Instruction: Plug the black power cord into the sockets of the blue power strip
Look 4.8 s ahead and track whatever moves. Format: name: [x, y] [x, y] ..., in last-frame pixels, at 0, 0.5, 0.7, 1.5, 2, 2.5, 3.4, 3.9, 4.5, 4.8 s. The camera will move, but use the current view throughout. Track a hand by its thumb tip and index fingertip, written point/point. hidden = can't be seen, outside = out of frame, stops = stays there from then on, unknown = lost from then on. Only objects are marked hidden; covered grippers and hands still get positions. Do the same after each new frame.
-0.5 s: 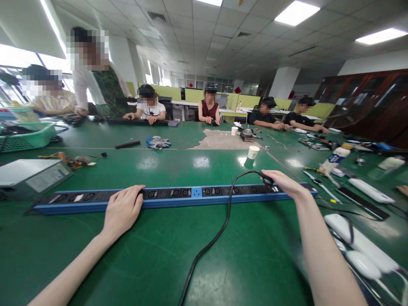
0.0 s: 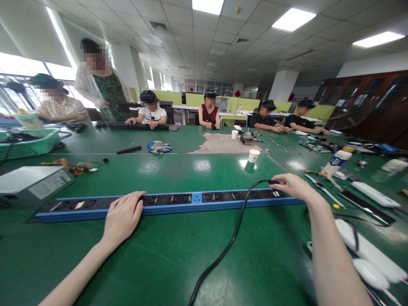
black power cord: [238, 225] [264, 238] [267, 244] [263, 248] [262, 248] [262, 248] [272, 240] [284, 244] [288, 244] [291, 242]
right hand: [270, 186]/[271, 184] [273, 190]/[273, 188] [273, 196]/[270, 186] [269, 199]/[265, 193] [265, 195]/[266, 193] [266, 194]/[266, 193] [295, 191]/[295, 189] [293, 188]/[292, 188] [292, 191]/[288, 189] [296, 187]/[295, 186]

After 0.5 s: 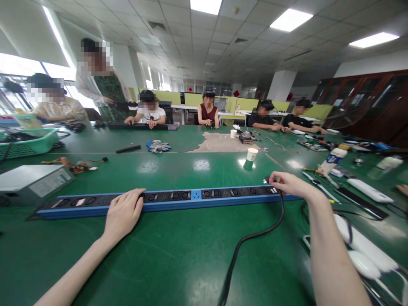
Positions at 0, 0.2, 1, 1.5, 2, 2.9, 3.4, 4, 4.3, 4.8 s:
black power cord: [263, 232] [265, 239] [261, 243] [261, 242] [261, 242] [271, 235] [282, 238] [286, 239] [289, 237] [300, 236]
right hand: [271, 186]/[271, 184] [271, 192]/[268, 182] [267, 195]/[264, 190] [263, 191]/[265, 189] [264, 190]/[265, 189] [292, 188]/[293, 186] [291, 185]/[289, 184] [290, 188]/[286, 186] [294, 183]/[292, 182] [299, 186]/[297, 185]

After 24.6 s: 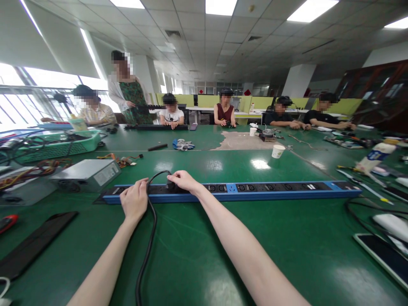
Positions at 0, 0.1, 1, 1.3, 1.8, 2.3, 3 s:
black power cord: [154, 223] [155, 222] [157, 222] [157, 223] [158, 221] [159, 221] [166, 220]
left hand: [144, 183]/[149, 180] [144, 183]/[149, 180] [146, 183]/[150, 181] [146, 183]/[150, 181] [147, 183]/[150, 181] [149, 183]/[153, 184] [158, 173]/[168, 179]
right hand: [166, 177]/[170, 182] [168, 176]/[172, 183] [166, 180]/[177, 183] [164, 181]/[178, 183] [167, 181]/[175, 183] [167, 180]/[176, 181] [188, 180]/[191, 185]

